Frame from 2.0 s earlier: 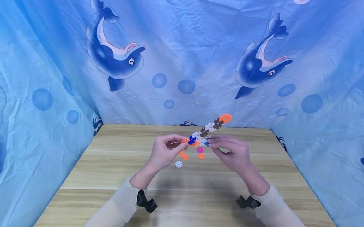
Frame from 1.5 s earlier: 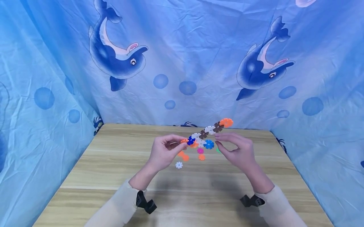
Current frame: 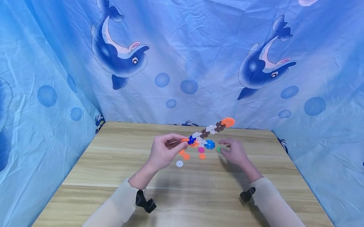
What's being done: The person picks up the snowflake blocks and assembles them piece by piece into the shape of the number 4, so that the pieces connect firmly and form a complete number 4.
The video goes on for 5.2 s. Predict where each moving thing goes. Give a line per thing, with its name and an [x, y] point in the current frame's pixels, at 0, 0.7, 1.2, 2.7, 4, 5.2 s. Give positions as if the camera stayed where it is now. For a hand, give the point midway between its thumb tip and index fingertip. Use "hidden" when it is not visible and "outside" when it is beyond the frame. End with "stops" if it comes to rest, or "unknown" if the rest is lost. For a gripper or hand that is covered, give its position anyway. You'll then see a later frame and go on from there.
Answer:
green snowflake block: [219, 149] [220, 151] [222, 155] [217, 136] [215, 140] [214, 139]
right hand: [217, 147] [215, 155] [219, 158] [217, 139] [217, 142] [216, 144]

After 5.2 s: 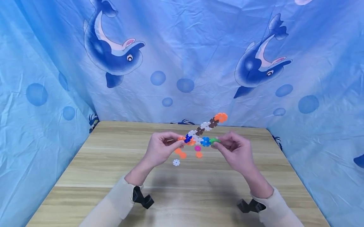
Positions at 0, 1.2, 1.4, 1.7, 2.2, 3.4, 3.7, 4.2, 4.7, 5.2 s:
orange snowflake block: [199, 155] [199, 155] [199, 155] [199, 155] [199, 155] [199, 155] [199, 155] [201, 159] [205, 163] [211, 154]
right hand: [214, 143] [213, 143] [213, 143] [213, 143] [210, 143] [198, 151] [196, 155] [197, 163] [200, 165] [205, 156]

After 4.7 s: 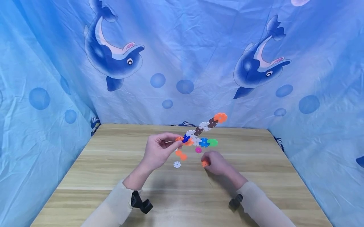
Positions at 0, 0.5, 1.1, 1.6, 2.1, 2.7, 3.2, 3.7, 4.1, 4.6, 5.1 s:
multicolored snowflake block assembly: [191, 134] [189, 133] [188, 131] [187, 131] [188, 131] [188, 132] [190, 134] [191, 134] [186, 130] stops
green snowflake block: [213, 143] [211, 141] [210, 140] [209, 139] [209, 139] [209, 140] [211, 141] [212, 142] [208, 139] stops
orange snowflake block: [204, 164] [210, 155] [218, 137] [216, 138] [216, 139] [216, 141] [217, 143] [219, 145] [218, 140] [214, 138] [216, 138]
right hand: [200, 166] [206, 157] [219, 141] [218, 143] [217, 144] [216, 146] [215, 148] [216, 148] [215, 139] [199, 147] [187, 157]

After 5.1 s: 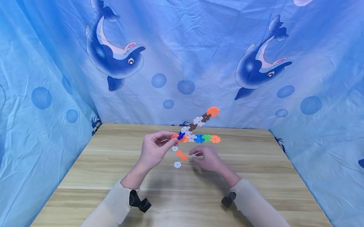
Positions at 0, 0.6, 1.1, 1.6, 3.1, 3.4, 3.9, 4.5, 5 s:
multicolored snowflake block assembly: [185, 131] [186, 131] [183, 129] [178, 129] [171, 141] [171, 143] [173, 147] stops
green snowflake block: [207, 138] [208, 139] [205, 131] [200, 121] [184, 128] [184, 128] [190, 136] stops
orange snowflake block: [216, 139] [217, 140] [213, 130] [206, 116] [185, 120] [185, 120] [194, 129] [192, 127] [194, 129]
orange snowflake block: [184, 158] [183, 158] [191, 162] [194, 163] [205, 144] [202, 138] [198, 137] [198, 136] [200, 139]
left hand: [174, 138] [175, 139] [173, 140] [173, 143] [182, 140] [180, 137] [184, 139] [185, 137] [186, 140]
right hand: [187, 157] [180, 165] [185, 166] [187, 166] [200, 145] [200, 141] [195, 139] [196, 139] [197, 143]

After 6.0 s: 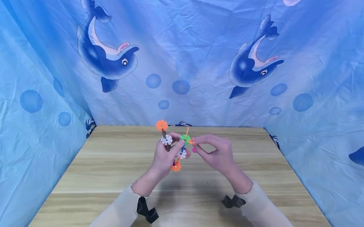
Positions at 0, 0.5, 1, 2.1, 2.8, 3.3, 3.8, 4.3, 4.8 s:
multicolored snowflake block assembly: [172, 149] [169, 144] [168, 145] [172, 142] [167, 141] [165, 139] [168, 139] [170, 139] [168, 146]
green snowflake block: [186, 139] [181, 135] [186, 137] [190, 135] [184, 133] [182, 130] [185, 130] [186, 133] [181, 132]
orange snowflake block: [187, 132] [183, 128] [188, 129] [192, 127] [187, 127] [185, 124] [187, 125] [190, 127] [185, 124]
orange snowflake block: [191, 142] [189, 139] [194, 141] [198, 138] [192, 137] [191, 134] [192, 135] [194, 138] [190, 136]
pink snowflake block: [195, 150] [195, 150] [194, 149] [198, 154] [205, 137] [199, 133] [200, 134] [199, 137] [196, 138]
left hand: [181, 141] [176, 138] [180, 139] [184, 137] [179, 136] [177, 133] [181, 134] [182, 137] [173, 130]
right hand: [190, 144] [192, 139] [190, 152] [194, 158] [202, 139] [199, 135] [199, 137] [199, 141] [193, 143]

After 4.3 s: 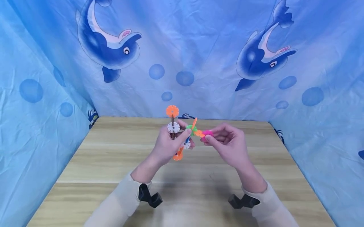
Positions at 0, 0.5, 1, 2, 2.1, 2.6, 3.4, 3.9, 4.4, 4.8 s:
multicolored snowflake block assembly: [175, 134] [172, 142] [168, 142] [168, 137] [169, 138] [177, 139] [181, 142] [181, 143] [182, 135] [181, 124]
green snowflake block: [192, 129] [187, 128] [180, 127] [185, 133] [186, 134] [193, 135] [197, 142] [197, 143] [205, 133] [203, 128]
orange snowflake block: [195, 122] [191, 120] [183, 119] [189, 127] [190, 128] [199, 133] [204, 140] [203, 142] [215, 132] [213, 131]
orange snowflake block: [199, 134] [195, 132] [188, 129] [193, 138] [193, 139] [201, 143] [203, 149] [203, 151] [209, 142] [205, 137]
pink snowflake block: [206, 135] [203, 134] [196, 131] [200, 139] [200, 140] [207, 145] [209, 151] [207, 154] [212, 147] [205, 144]
white snowflake block: [177, 159] [177, 159] [177, 159] [198, 152] [207, 139] [211, 129] [210, 135] [209, 139] [225, 131] [224, 131]
left hand: [187, 132] [178, 125] [171, 127] [181, 136] [182, 137] [190, 141] [194, 147] [194, 148] [192, 140] [185, 133]
right hand: [204, 137] [198, 138] [175, 159] [194, 151] [200, 140] [210, 127] [208, 132] [207, 138] [222, 129] [220, 131]

